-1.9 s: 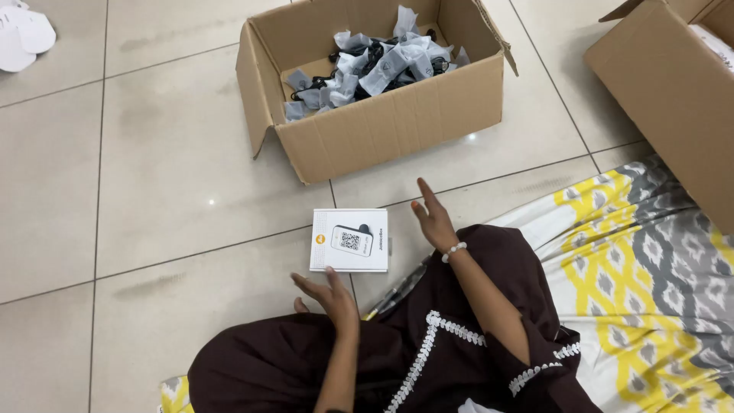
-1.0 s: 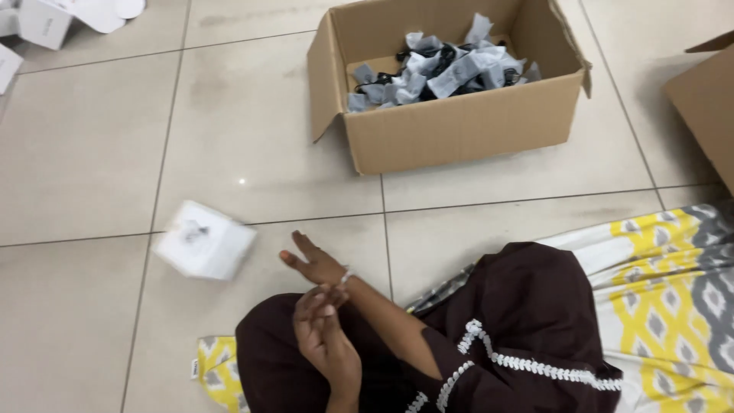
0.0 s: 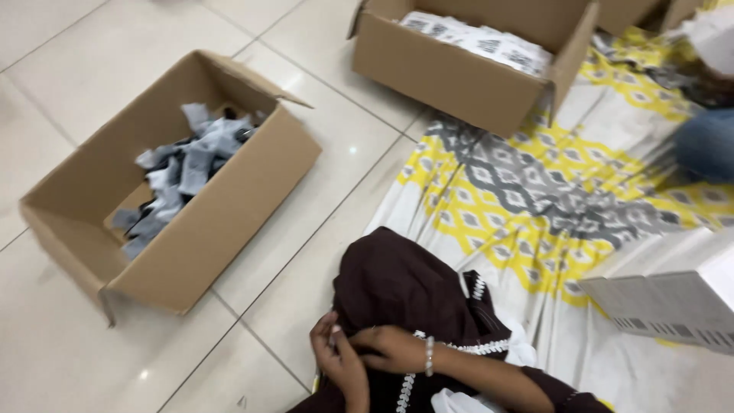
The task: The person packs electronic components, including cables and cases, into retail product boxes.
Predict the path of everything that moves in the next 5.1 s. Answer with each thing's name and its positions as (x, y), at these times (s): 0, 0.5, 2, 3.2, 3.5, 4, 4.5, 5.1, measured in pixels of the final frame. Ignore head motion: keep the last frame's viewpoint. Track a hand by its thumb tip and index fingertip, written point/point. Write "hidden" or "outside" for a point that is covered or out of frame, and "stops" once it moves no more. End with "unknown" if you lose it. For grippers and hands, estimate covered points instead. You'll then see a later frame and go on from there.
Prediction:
white retail box with QR picture: hidden outside (531, 165) (243, 316) (225, 315) stops
left hand: (337, 326)/(333, 315) (659, 228)/(656, 209) (502, 202)/(473, 184) (313, 331)/(273, 312) (223, 343)/(148, 352) (280, 330)/(252, 302) (263, 325)/(250, 289) (263, 315)/(251, 303)
right hand: (367, 363)/(349, 345) outside (573, 185)/(538, 183) (296, 310)/(297, 302) (289, 333)/(272, 326) (295, 344)/(291, 340) stops

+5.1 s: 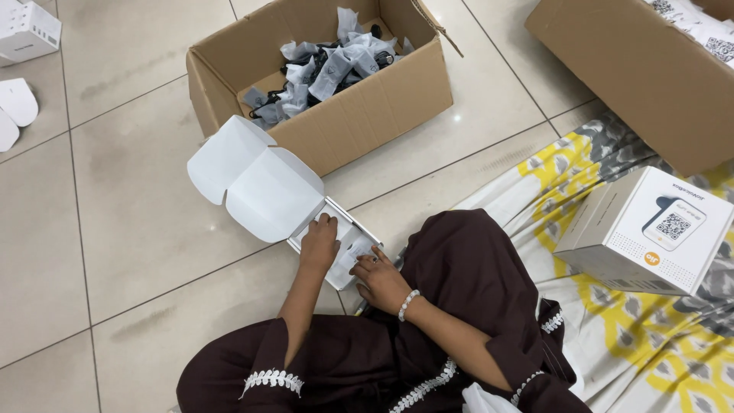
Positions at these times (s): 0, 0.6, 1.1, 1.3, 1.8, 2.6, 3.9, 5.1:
left hand: (340, 242)/(334, 227) (345, 261)/(347, 251) (341, 268)/(337, 246) (340, 263)/(336, 244) (341, 265)/(338, 250) (330, 249)/(331, 251) (335, 262)/(323, 244) (312, 254)/(305, 252)
right hand: (360, 287)/(354, 274) (361, 286)/(356, 276) (362, 285)/(358, 275) (362, 285)/(357, 274) (360, 284)/(358, 274) (351, 253)/(350, 251) (365, 193)/(361, 208) (335, 169)/(332, 164)

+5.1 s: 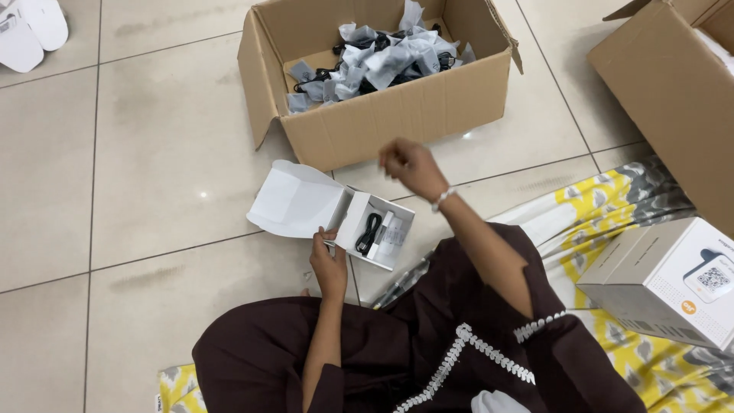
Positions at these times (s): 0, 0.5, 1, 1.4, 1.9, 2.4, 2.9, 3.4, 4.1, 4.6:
white retail box with QR picture: (350, 224) (345, 221) (348, 219) (346, 221) (351, 222) (349, 233) (348, 243) (327, 258) (355, 242) (364, 244)
coiled black cable: (368, 233) (365, 246) (366, 237) (405, 213) (355, 75) stops
left hand: (340, 241)/(334, 238) (341, 238)/(335, 238) (342, 240)/(335, 240) (340, 243)/(335, 241) (352, 245)/(342, 228) (389, 250)/(351, 217) (363, 259)/(356, 220) (283, 236)/(286, 237) (335, 253)/(335, 248) (357, 279)/(314, 248)
right hand: (386, 161)/(383, 155) (366, 229)/(366, 227) (371, 238)/(370, 237) (409, 205)/(406, 203) (401, 228)/(390, 202) (400, 238)/(391, 219) (400, 266)/(399, 242) (319, 214)/(308, 200) (383, 231)/(381, 197) (402, 247)/(404, 200)

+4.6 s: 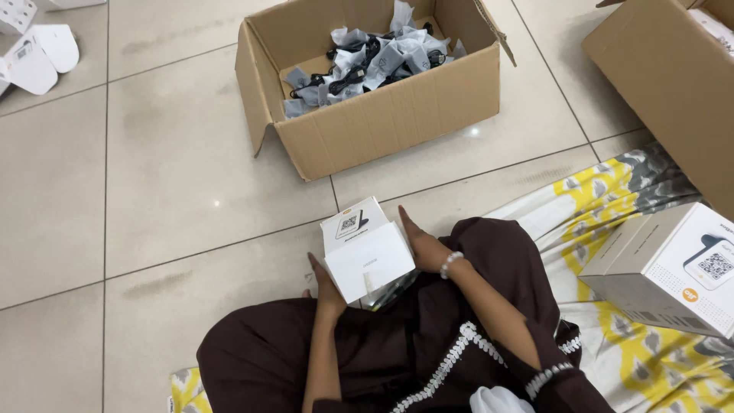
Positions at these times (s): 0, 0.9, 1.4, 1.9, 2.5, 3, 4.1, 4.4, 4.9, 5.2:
white retail box with QR picture: (365, 250) (361, 241) (357, 230) (388, 263) (375, 228) (375, 228) hidden hidden hidden hidden
white retail box with QR picture: (695, 268) (695, 268) (695, 268) (695, 268) (695, 268) (695, 268) (730, 269) (649, 202) (352, 234) (350, 238)
left hand: (359, 285)/(315, 257) (346, 265)/(321, 253) (340, 250)/(318, 236) (360, 252)/(368, 256) (336, 245)/(317, 245) (261, 295)/(247, 279) (651, 259)/(629, 229) (587, 228)/(564, 190) (320, 247)/(320, 239) (335, 211)/(316, 194)
right hand: (402, 251)/(402, 205) (394, 236)/(390, 206) (382, 232)/(377, 204) (383, 227)/(396, 205) (435, 193)/(431, 188) (455, 190)/(446, 193) outside (686, 241)/(670, 217) (399, 193)/(393, 194) (381, 234)/(391, 236)

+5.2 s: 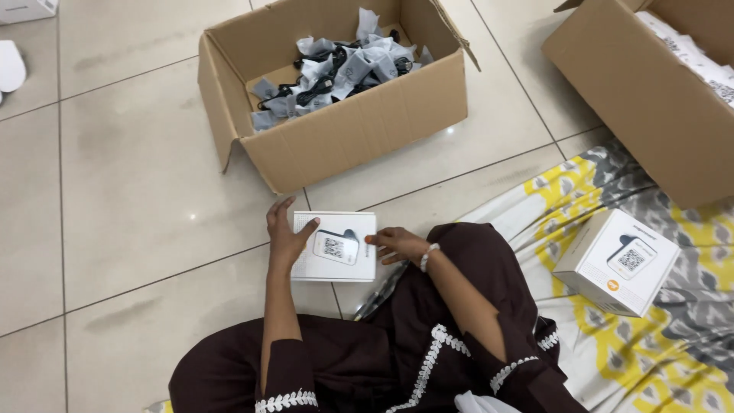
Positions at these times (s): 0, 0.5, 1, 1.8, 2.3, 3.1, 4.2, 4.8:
white retail box with QR picture: (334, 245) (350, 235) (335, 231) (327, 239) (330, 239) (330, 240) (330, 237) (324, 238)
left hand: (317, 219)/(297, 202) (396, 285)/(378, 237) (361, 257)/(342, 239) (368, 262)/(359, 233) (348, 245)/(341, 219) (327, 263)/(323, 230) stops
right hand: (365, 240)/(375, 241) (391, 234)/(395, 227) (388, 245)/(364, 247) (385, 278)/(375, 271) (383, 280)/(372, 271) (376, 266)/(370, 251) (360, 249)/(355, 244) (344, 243)/(340, 236)

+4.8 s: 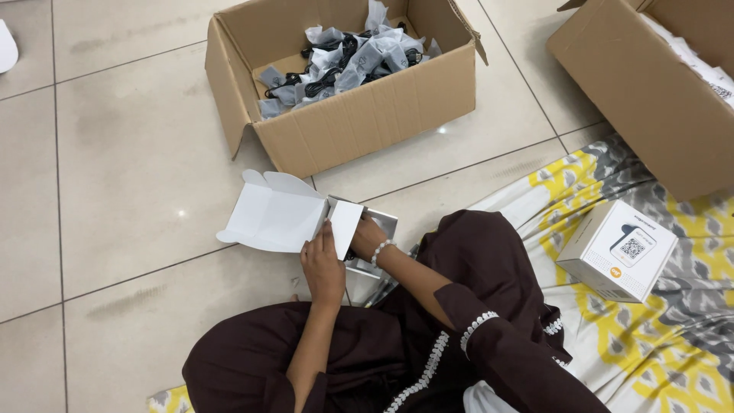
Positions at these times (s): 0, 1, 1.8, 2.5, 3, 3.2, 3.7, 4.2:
white retail box with QR picture: (329, 231) (326, 232) (331, 252) (335, 221) (348, 245) (348, 241) (361, 244) (362, 240)
left hand: (334, 254)/(327, 222) (366, 256)/(353, 224) (326, 247)/(262, 249) (327, 235)/(294, 222) (328, 267)/(328, 262) (327, 260)/(324, 256) (346, 278)/(294, 248) (344, 282)/(302, 244)
right hand: (347, 238)/(342, 231) (382, 227)/(381, 207) (354, 257)/(354, 211) (354, 196)/(352, 175) (381, 246)/(377, 236) (378, 244)/(375, 235) (390, 264)/(404, 191) (402, 281)/(391, 206)

